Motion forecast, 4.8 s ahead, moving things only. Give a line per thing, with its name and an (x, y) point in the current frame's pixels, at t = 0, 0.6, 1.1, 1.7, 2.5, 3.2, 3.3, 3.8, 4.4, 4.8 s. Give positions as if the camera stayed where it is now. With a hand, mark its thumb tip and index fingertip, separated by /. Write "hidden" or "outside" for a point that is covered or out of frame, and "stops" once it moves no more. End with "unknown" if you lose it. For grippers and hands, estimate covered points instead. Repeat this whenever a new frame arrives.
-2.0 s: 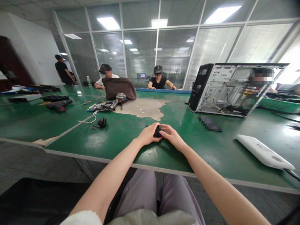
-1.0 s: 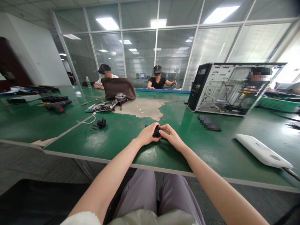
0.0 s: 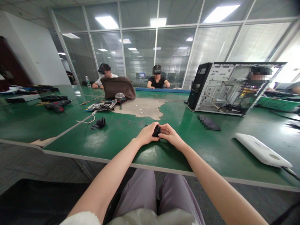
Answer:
small dark ring nut: (160, 131) (160, 131) (159, 130) (160, 130) (160, 131) (160, 131) (159, 130) (160, 131) (162, 131) (167, 130)
right hand: (159, 134)/(160, 128) (159, 134)/(160, 128) (159, 134)/(160, 127) (159, 134)/(159, 127) (159, 134)/(160, 128) (159, 134)/(160, 129) (159, 133)/(160, 129) (159, 133)/(160, 128) (160, 134)/(160, 128) (165, 127)/(167, 125)

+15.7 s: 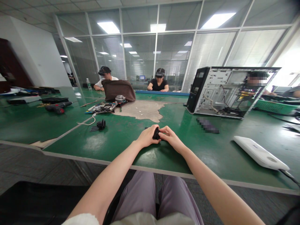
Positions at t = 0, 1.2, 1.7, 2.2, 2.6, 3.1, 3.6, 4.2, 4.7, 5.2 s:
black plastic housing with round threaded neck: (156, 134) (156, 134) (156, 133) (157, 133) (157, 132) (155, 125) stops
small dark ring nut: (160, 133) (160, 132) (159, 131) (160, 129) (160, 129) (158, 122) stops
left hand: (160, 141)/(160, 128) (160, 140)/(160, 128) (159, 140)/(160, 127) (159, 139)/(160, 127) (159, 138)/(161, 126) (158, 130)/(159, 119) stops
right hand: (159, 134)/(161, 132) (160, 134)/(160, 130) (160, 130)/(160, 130) (161, 131)/(161, 129) (161, 130)/(160, 127) (159, 123)/(158, 121) stops

